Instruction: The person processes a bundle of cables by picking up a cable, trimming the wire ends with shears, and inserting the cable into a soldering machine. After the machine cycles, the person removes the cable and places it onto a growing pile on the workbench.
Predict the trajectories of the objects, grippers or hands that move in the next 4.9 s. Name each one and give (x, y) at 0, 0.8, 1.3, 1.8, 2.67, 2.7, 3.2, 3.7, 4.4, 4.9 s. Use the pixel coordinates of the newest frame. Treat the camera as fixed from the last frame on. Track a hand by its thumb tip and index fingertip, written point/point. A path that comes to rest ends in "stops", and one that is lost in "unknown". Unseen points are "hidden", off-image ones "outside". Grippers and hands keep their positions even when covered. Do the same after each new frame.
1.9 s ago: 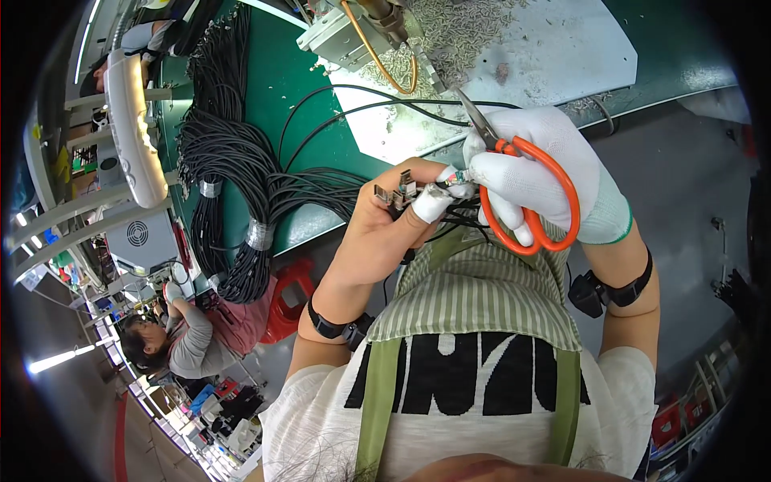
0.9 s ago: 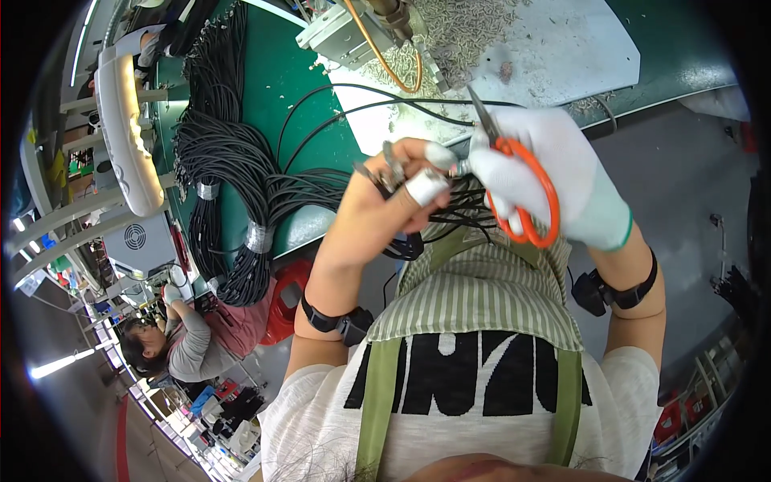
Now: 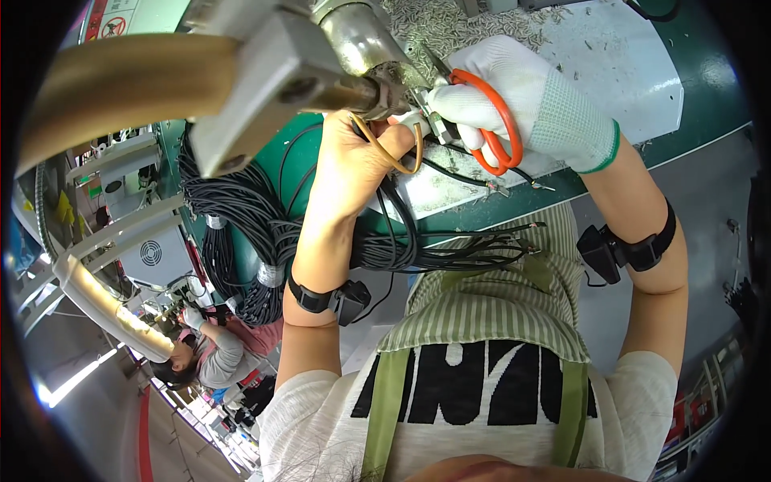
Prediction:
orange-handled shears: (467, 89) (476, 92) (507, 281) (532, 326) (538, 321) (537, 319) (501, 322) (498, 321) (536, 267) (481, 91)
bunch of black cables with metal connectors: (390, 187) (394, 192) (451, 288) (462, 318) (471, 343) (469, 344) (410, 305) (415, 307) (393, 242) (385, 198)
left hand: (416, 127)/(412, 111) (404, 126)/(406, 124) (470, 296)/(482, 281) (472, 335)/(489, 323) (476, 309)/(502, 309) (478, 314)/(499, 311) (444, 289)/(430, 271) (453, 291)/(437, 277) (425, 219)/(416, 213) (407, 118)/(394, 135)
right hand: (442, 124)/(458, 119) (453, 120)/(476, 130) (480, 290)/(499, 263) (503, 311)/(521, 299) (512, 317)/(521, 335) (508, 320)/(517, 335) (498, 288)/(501, 281) (474, 320)/(477, 305) (500, 261)/(506, 257) (443, 120)/(478, 128)

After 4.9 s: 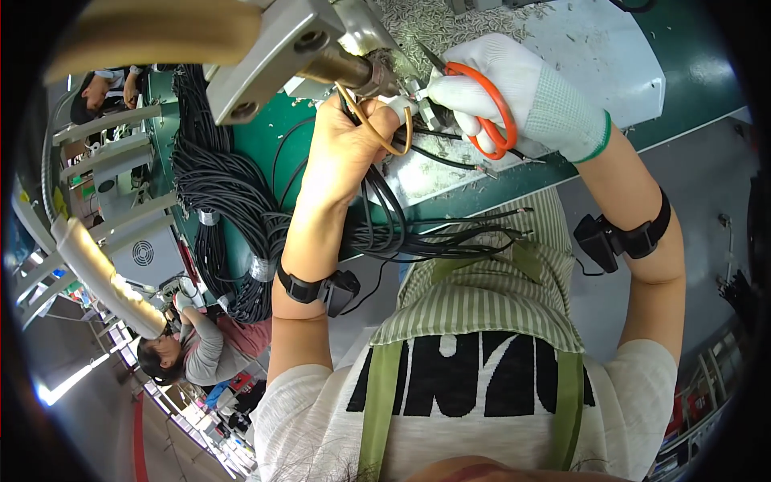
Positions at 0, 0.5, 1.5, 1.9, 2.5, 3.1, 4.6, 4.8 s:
orange-handled shears: (464, 78) (494, 99) (494, 69) (480, 97) (513, 69) (449, 77) (496, 265) (512, 298)
bunch of black cables with metal connectors: (376, 181) (347, 216) (356, 196) (357, 204) (365, 198) (377, 187) (430, 276) (418, 326)
left hand: (395, 107)/(384, 122) (359, 160)/(355, 159) (362, 139)/(363, 143) (363, 152)/(366, 148) (376, 137)/(371, 143) (392, 119)/(394, 111) (449, 281)/(453, 253) (450, 304)/(450, 292)
right hand: (429, 105)/(462, 114) (507, 118)/(484, 130) (475, 94)/(496, 114) (461, 106)/(499, 106) (476, 101)/(515, 109) (428, 112)/(449, 117) (464, 274)/(479, 255) (475, 303)/(481, 308)

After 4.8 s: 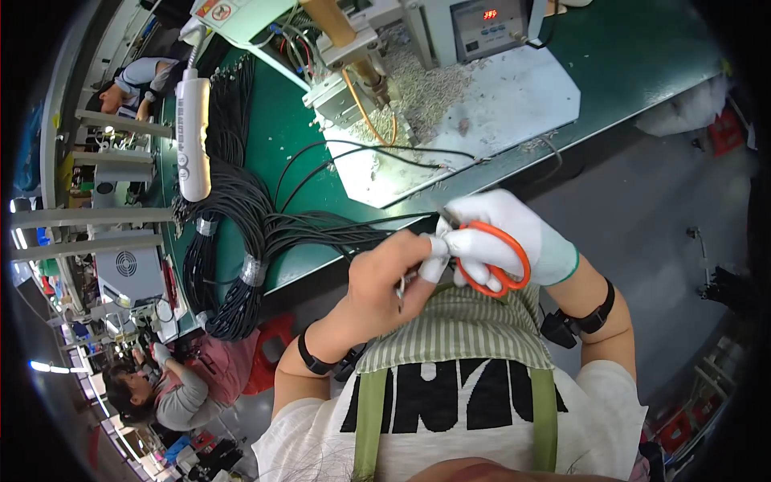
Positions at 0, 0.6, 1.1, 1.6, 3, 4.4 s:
orange-handled shears: (478, 235) (459, 269) (456, 257) (462, 264) (452, 245) (425, 89)
bunch of black cables with metal connectors: (407, 275) (399, 248) (386, 244) (393, 254) (400, 230) (378, 163)
left hand: (431, 260)/(431, 238) (428, 255)/(427, 239) (412, 241)/(399, 226) (416, 238)/(406, 224) (427, 226)/(415, 213) (395, 124)/(392, 123)
right hand: (451, 236)/(457, 254) (448, 259)/(448, 247) (450, 249)/(448, 233) (450, 260)/(446, 247) (451, 222)/(453, 206) (412, 110)/(414, 114)

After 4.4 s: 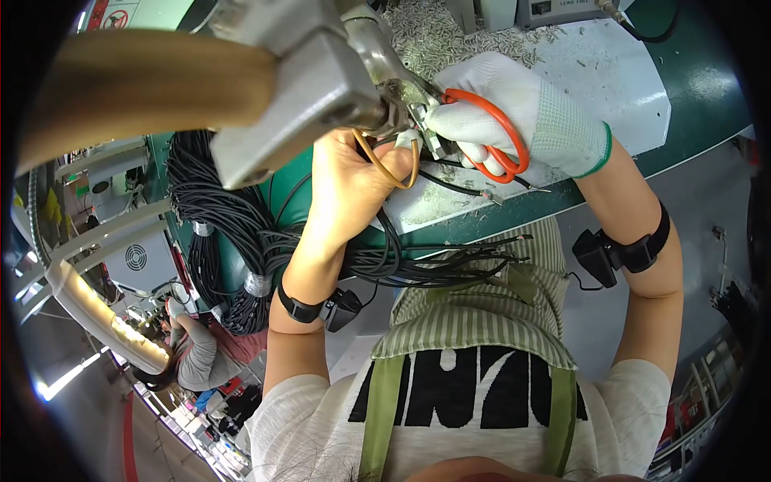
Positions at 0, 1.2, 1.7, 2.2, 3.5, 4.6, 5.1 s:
orange-handled shears: (467, 104) (472, 306) (488, 298) (470, 334) (497, 271) (450, 150) (449, 145)
bunch of black cables with metal connectors: (385, 222) (438, 295) (406, 308) (405, 309) (355, 277) (356, 251) (358, 245)
left hand: (414, 147)/(411, 140) (449, 300)/(467, 286) (433, 319)/(443, 303) (431, 316)/(427, 296) (370, 224)/(363, 220) (383, 180)/(377, 169) (385, 173)/(387, 164)
right hand: (441, 150)/(444, 140) (458, 306)/(463, 288) (458, 300)/(466, 302) (451, 327)/(456, 323) (463, 264)/(469, 269) (417, 170)/(440, 184) (417, 161)/(443, 184)

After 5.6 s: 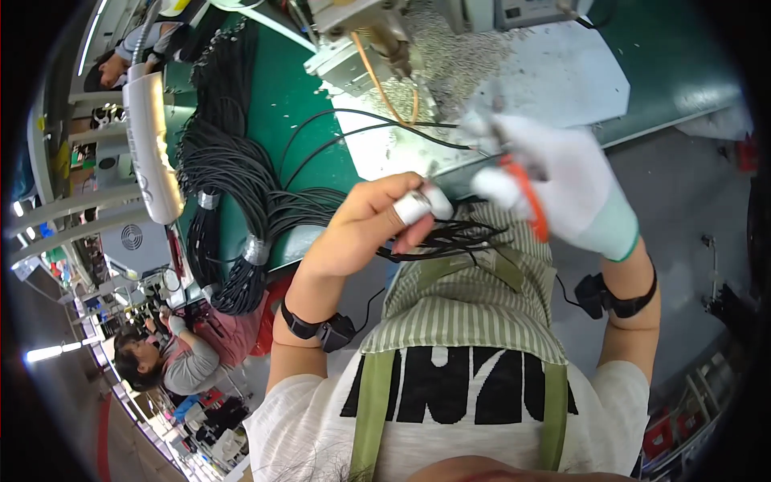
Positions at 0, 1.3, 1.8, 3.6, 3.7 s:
orange-handled shears: (516, 171) (474, 218) (482, 228) (443, 100) (443, 100)
bunch of black cables with metal connectors: (431, 229) (411, 200) (411, 205) (365, 200) (365, 200)
left hand: (410, 195)/(426, 196) (432, 193)/(414, 176) (435, 198)/(421, 179) (388, 142)/(386, 138) (388, 144)/(386, 140)
right hand: (502, 157)/(519, 149) (476, 193)/(476, 175) (464, 226)/(467, 226) (424, 117)/(437, 118) (425, 120)/(438, 119)

